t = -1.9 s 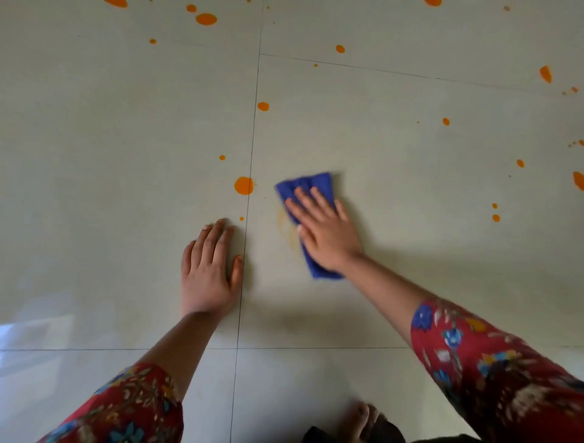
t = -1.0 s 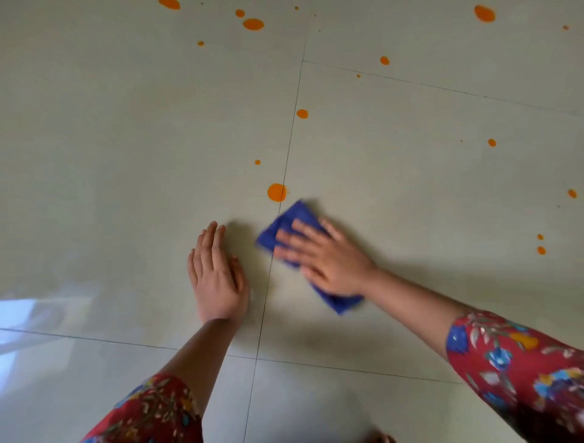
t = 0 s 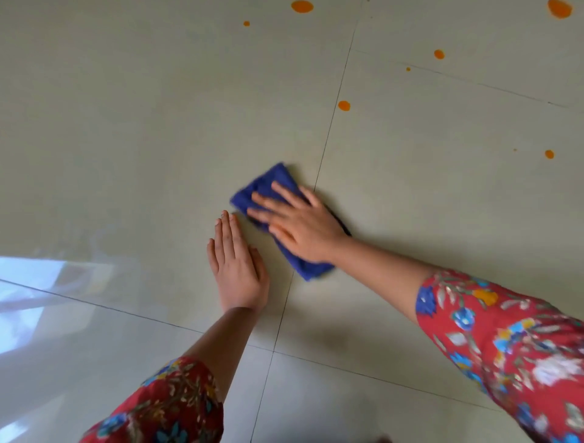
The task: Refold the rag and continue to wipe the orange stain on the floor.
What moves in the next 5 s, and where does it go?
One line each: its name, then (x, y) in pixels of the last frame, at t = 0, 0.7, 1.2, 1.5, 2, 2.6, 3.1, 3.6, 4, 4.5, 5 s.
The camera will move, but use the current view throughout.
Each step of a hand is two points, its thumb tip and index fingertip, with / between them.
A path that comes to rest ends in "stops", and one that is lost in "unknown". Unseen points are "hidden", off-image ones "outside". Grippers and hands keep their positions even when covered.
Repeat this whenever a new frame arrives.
blue cleaning rag: (288, 220) (276, 216) (284, 242) (349, 239) (373, 266) (430, 265) (459, 272) (457, 216) (460, 251) (514, 308) (521, 344)
left hand: (247, 249)/(228, 218) (215, 251)/(211, 223) (203, 254)/(199, 223) (207, 250)/(199, 224) (208, 250)/(200, 224) (329, 284)/(330, 242) (355, 299)/(340, 249) (358, 300)/(341, 247) (352, 270)/(356, 228) (414, 259)/(447, 230) (423, 246)/(447, 215)
right hand: (272, 227)/(253, 207) (253, 222)/(238, 195) (266, 248)/(247, 221) (327, 239)/(311, 213) (352, 263)/(338, 235) (403, 252)/(410, 221) (434, 255)/(445, 228) (436, 200)/(446, 176) (433, 245)/(436, 216) (495, 288)/(503, 261) (525, 311)/(514, 285)

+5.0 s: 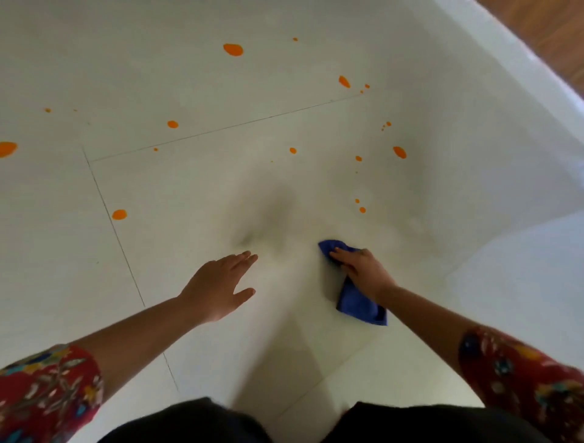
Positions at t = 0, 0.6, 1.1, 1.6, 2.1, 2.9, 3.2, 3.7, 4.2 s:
blue cleaning rag: (356, 285) (353, 220) (369, 212) (368, 193) (377, 184) (373, 186) (355, 197) (338, 172) (301, 171)
left hand: (255, 283)/(256, 247) (245, 253)/(244, 221) (300, 208)/(295, 184) (311, 210)/(301, 185) (319, 200)/(311, 176) (313, 198)/(308, 182) (313, 193)/(307, 180) (256, 179)/(239, 168) (250, 176)/(236, 166)
right hand: (344, 264)/(330, 251) (369, 192)/(363, 179) (369, 188)/(373, 180) (356, 185)/(357, 170) (364, 175)/(368, 160) (362, 180)/(356, 164) (344, 196)/(332, 180) (328, 167)/(317, 153) (293, 175)/(275, 166)

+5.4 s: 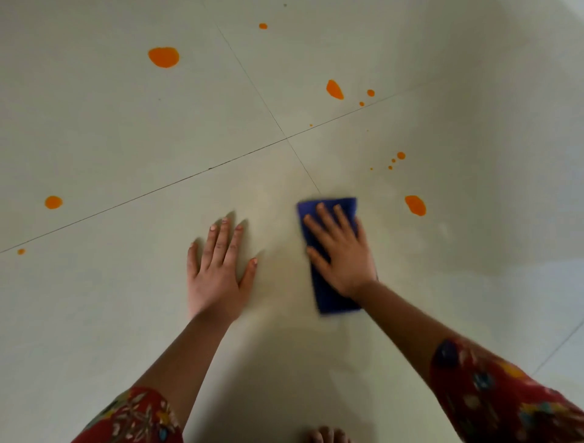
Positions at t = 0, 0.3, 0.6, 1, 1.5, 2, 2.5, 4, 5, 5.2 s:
blue cleaning rag: (336, 255) (370, 260) (322, 305) (352, 254) (364, 257) (376, 211) (367, 191) (328, 124) (347, 177) (376, 150)
left hand: (250, 258)/(235, 224) (251, 258)/(235, 224) (252, 258)/(235, 224) (250, 257)/(235, 225) (303, 208)/(297, 186) (290, 176)/(280, 150) stops
right hand: (311, 247)/(311, 215) (352, 245)/(349, 218) (302, 300)/(288, 270) (334, 241)/(333, 213) (347, 243)/(346, 215) (359, 195)/(368, 171) (351, 176)/(358, 154) (312, 116)/(310, 97) (330, 172)/(324, 149) (363, 133)/(379, 118)

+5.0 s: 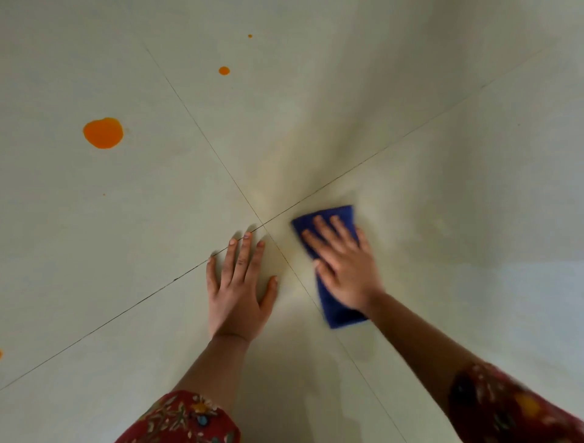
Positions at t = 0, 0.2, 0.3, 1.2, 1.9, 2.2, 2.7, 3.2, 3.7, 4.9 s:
blue cleaning rag: (337, 266) (369, 223) (335, 247) (328, 247) (349, 273) (425, 277) (378, 215) (326, 209) (273, 188) (356, 239)
left hand: (271, 277)/(257, 242) (271, 278)/(257, 242) (271, 276)/(257, 241) (271, 277)/(257, 242) (272, 278)/(258, 240) (273, 278)/(258, 240) (272, 278)/(257, 242) (272, 278)/(257, 243) (271, 278)/(256, 243) (257, 279)/(249, 244)
right hand: (317, 259)/(309, 231) (353, 205)/(371, 183) (322, 220)/(336, 196) (356, 230)/(352, 220) (330, 258)/(341, 228) (415, 258)/(437, 237) (368, 202)/(379, 177) (306, 202)/(300, 175) (255, 183)/(245, 158) (334, 227)/(337, 199)

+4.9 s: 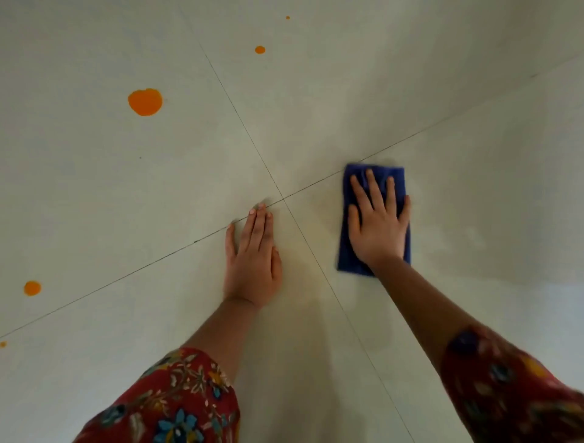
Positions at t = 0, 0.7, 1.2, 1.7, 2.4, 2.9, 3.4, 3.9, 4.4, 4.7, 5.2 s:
blue cleaning rag: (375, 221) (213, 292) (130, 367) outside outside outside outside outside outside outside outside
left hand: (272, 248)/(267, 215) (110, 372)/(119, 329) outside outside outside outside outside outside outside outside outside
right hand: (354, 207)/(359, 180) (182, 293)/(176, 262) (96, 359)/(86, 330) outside outside outside outside outside outside outside outside

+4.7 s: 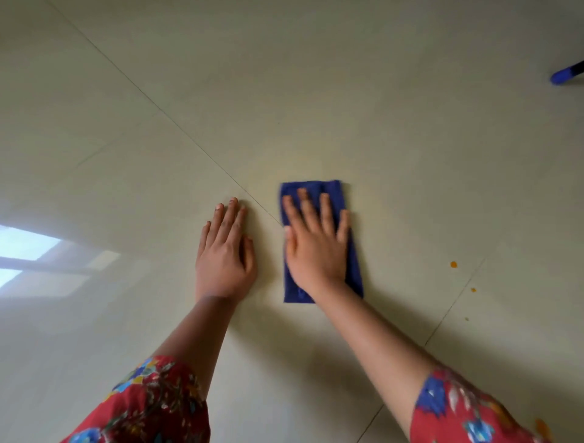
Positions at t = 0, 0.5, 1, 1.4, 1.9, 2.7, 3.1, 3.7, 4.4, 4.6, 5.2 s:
blue cleaning rag: (319, 242) (368, 217) (400, 269) (332, 237) (407, 338) (430, 311) (392, 269) (502, 268) (433, 362) (459, 316) (516, 311)
left hand: (245, 238)/(241, 206) (250, 242)/(245, 208) (259, 245)/(256, 214) (251, 245)/(254, 215) (341, 271)/(344, 234) (356, 278)/(355, 241) (357, 278)/(353, 242) (356, 279)/(355, 241) (356, 280)/(353, 243) (356, 281)/(353, 244) (413, 319)/(400, 280)
right hand: (292, 227)/(294, 198) (347, 197)/(364, 173) (379, 247)/(394, 219) (305, 223)/(314, 193) (374, 324)/(371, 288) (400, 303)/(389, 270) (368, 257)/(365, 225) (484, 244)/(502, 221) (396, 345)/(396, 306) (431, 291)/(442, 259) (483, 299)/(483, 264)

